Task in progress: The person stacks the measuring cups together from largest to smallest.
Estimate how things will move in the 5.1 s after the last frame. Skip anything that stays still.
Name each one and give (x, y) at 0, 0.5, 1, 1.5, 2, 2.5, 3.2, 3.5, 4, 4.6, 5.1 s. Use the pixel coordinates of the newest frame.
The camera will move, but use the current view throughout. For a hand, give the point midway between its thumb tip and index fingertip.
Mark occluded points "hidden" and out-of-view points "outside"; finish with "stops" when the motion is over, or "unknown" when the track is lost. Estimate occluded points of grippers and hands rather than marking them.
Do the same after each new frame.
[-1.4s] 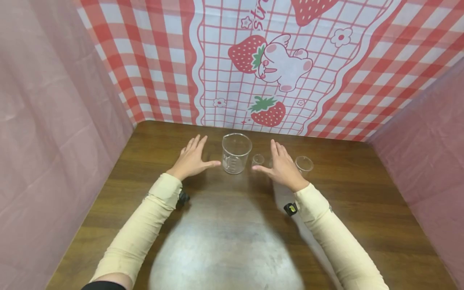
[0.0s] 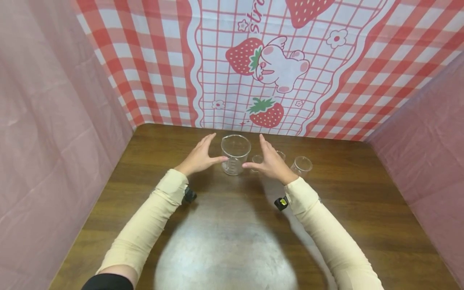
left hand: (226, 145) (228, 145) (231, 146) (232, 146) (234, 148) (234, 149) (235, 151) (235, 150) (235, 151) (237, 155) (237, 158)
right hand: (256, 149) (252, 150) (249, 152) (248, 151) (245, 152) (244, 151) (244, 153) (244, 152) (245, 152) (245, 155) (247, 159)

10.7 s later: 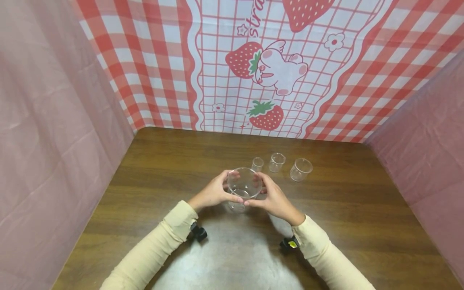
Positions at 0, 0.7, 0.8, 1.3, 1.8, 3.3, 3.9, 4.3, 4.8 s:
right hand: (253, 187) (256, 184) (257, 184) (258, 176) (263, 168) (273, 156) (277, 153) (279, 152) (282, 149)

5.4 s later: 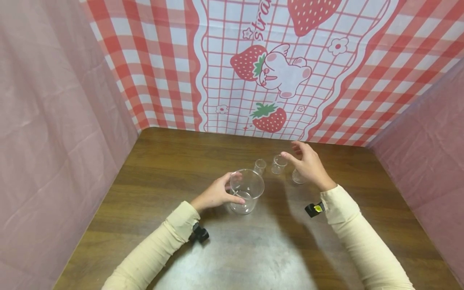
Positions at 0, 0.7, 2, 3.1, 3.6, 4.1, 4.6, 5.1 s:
right hand: (291, 148) (299, 147) (308, 154) (307, 164) stops

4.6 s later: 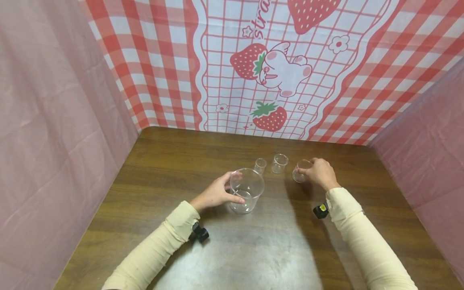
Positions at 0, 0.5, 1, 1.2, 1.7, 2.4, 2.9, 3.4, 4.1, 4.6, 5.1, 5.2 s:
medium clear glass measuring cup: (302, 171) (303, 170) (303, 169) (303, 168) (303, 166) (301, 163) (297, 161) (293, 161) (290, 160) (287, 160) stops
right hand: (307, 166) (307, 166) (307, 164) (307, 163) (307, 161) (304, 158) (300, 157) (296, 156) (293, 156) (291, 155) (288, 155) (287, 155)

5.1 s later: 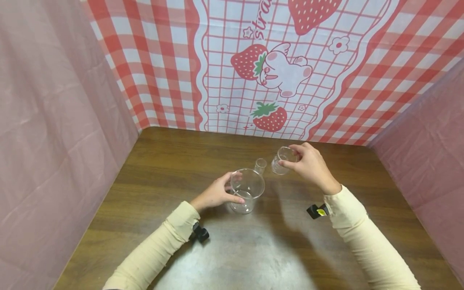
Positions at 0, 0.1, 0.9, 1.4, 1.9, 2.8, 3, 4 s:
medium clear glass measuring cup: (285, 160) (284, 160) (277, 160) (272, 160) (267, 162) (257, 169) (254, 171) (248, 179)
right hand: (288, 156) (287, 155) (280, 156) (275, 156) (270, 158) (259, 166) (257, 168) (250, 177)

